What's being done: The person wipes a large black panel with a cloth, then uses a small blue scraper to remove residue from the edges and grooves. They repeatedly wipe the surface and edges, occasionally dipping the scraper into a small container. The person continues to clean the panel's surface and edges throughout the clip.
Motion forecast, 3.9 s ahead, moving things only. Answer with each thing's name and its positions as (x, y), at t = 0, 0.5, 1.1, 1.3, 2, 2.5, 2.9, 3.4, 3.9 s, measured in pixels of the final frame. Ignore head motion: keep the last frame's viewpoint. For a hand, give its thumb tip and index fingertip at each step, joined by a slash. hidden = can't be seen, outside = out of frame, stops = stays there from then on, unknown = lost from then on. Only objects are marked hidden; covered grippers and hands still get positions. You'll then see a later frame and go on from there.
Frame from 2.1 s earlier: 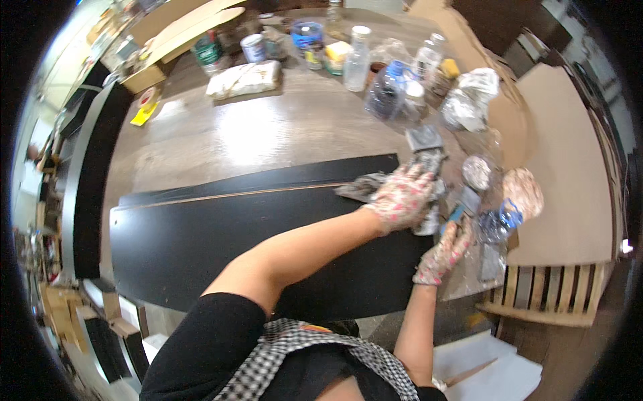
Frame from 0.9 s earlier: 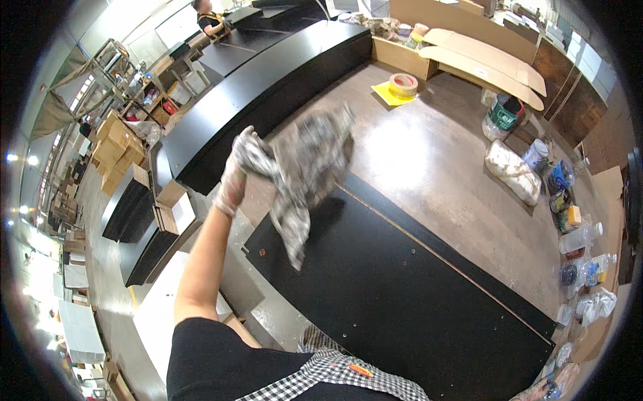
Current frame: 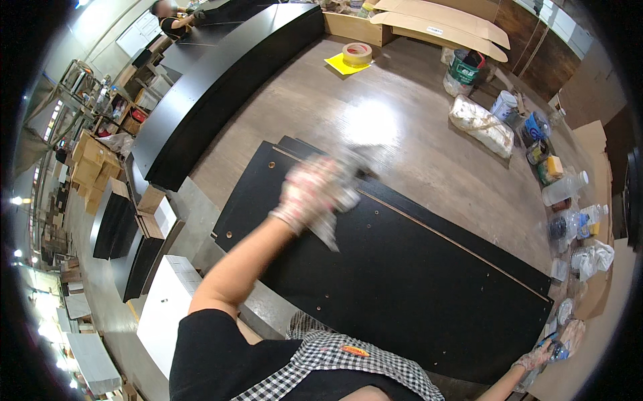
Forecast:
dirty gray cloth: (340, 188) (402, 222) (544, 306) (521, 301) (519, 291) (518, 291) (518, 290) stops
small blue scraper: (548, 340) (545, 336) (544, 361) (532, 364) (547, 302) (546, 308) (537, 334) (540, 325) (522, 355)
left hand: (338, 192)/(336, 165) (394, 223)/(404, 197) (545, 300)/(550, 293) (514, 310)/(524, 294) (515, 290)/(513, 285) (516, 290)/(513, 285) (516, 290)/(513, 285) (517, 289)/(515, 284) (517, 282)/(513, 276)
right hand: (550, 339)/(553, 341) (546, 341)/(549, 342) (542, 366)/(545, 361) (529, 369)/(534, 366) (541, 309)/(550, 303) (539, 315)/(550, 309) (530, 341)/(541, 333) (532, 336)/(543, 328) (510, 368)/(524, 359)

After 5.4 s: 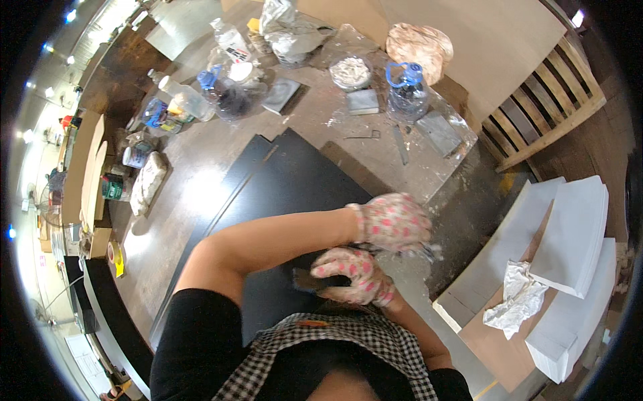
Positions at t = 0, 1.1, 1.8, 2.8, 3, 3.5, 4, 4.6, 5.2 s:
dirty gray cloth: (422, 246) (359, 188) (348, 327) (230, 333) (211, 318) (218, 313) (221, 309) (194, 328) (177, 344)
small blue scraper: (313, 282) (316, 280) (405, 228) (372, 259) (326, 305) (306, 330) (292, 330) (293, 332) (222, 385)
large black panel: (263, 251) (263, 251) (268, 261) (251, 276) (254, 267) (257, 261) (259, 262) (241, 291) (213, 323)
left hand: (413, 245)/(421, 229) (346, 195)/(354, 157) (336, 335)/(352, 309) (212, 328)/(216, 299) (192, 310)/(190, 293) (199, 301)/(191, 289) (201, 295)/(192, 282) (176, 318)/(168, 307) (163, 336)/(156, 324)
right hand: (324, 296)/(317, 276) (332, 298)/(322, 273) (397, 242)/(409, 223) (368, 268)/(374, 255) (331, 312)/(335, 301) (318, 329)/(314, 323) (302, 336)/(298, 330) (293, 335)/(293, 331) (229, 388)/(218, 384)

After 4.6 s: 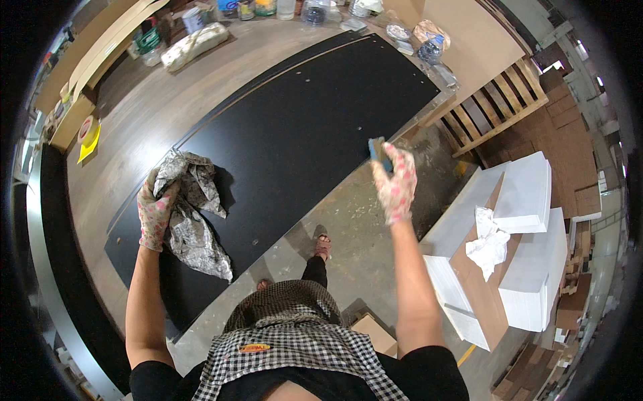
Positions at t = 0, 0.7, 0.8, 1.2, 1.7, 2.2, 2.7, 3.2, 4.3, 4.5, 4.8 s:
dirty gray cloth: (193, 209) (152, 243) (153, 243) (153, 239) (151, 243) (205, 195) (386, 110) (358, 131) (161, 262) (163, 236) (141, 224)
small blue scraper: (380, 154) (226, 306) (196, 335) (184, 337) (338, 199) (444, 102) (387, 54) (392, 59) (403, 54) stops
large black panel: (276, 160) (230, 196) (230, 197) (227, 195) (254, 182) (302, 140) (345, 103) (345, 103) (247, 181) (241, 180) (253, 181)
left hand: (174, 185)/(166, 170) (135, 221)/(128, 204) (136, 219)/(126, 200) (135, 218)/(126, 197) (132, 219)/(125, 204) (168, 175)/(162, 168) (404, 148)/(411, 117) (389, 163)/(390, 133) (179, 258)/(147, 238) (194, 219)/(162, 196) (168, 203)/(138, 185)
right hand: (373, 167)/(386, 147) (234, 317)/(225, 300) (208, 342)/(193, 331) (198, 346)/(180, 338) (335, 209)/(339, 188) (442, 104)/(447, 94) (400, 55)/(381, 49) (396, 56)/(386, 52) (403, 53)/(398, 52) (406, 54)/(401, 55) (405, 57)/(403, 56)

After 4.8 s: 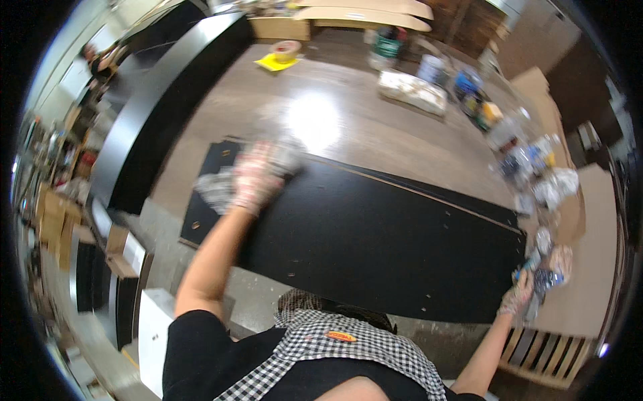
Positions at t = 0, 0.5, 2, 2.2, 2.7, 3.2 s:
dirty gray cloth: (251, 172) (478, 232) (295, 283) (310, 285) (359, 77) (333, 151)
small blue scraper: (526, 268) (526, 288) (516, 221) (599, 296) (570, 311) (484, 227)
large black panel: (347, 233) (404, 249) (373, 257) (393, 261) (443, 183) (379, 241)
left hand: (282, 184)/(277, 149) (488, 265)/(506, 243) (326, 306)/(345, 288) (315, 311)/(344, 290) (404, 92)/(398, 82) (346, 139)/(346, 127)
right hand: (525, 271)/(526, 267) (527, 293)/(531, 288) (508, 234)/(526, 214) (591, 318)/(600, 292) (563, 328)/(578, 310) (481, 241)/(491, 223)

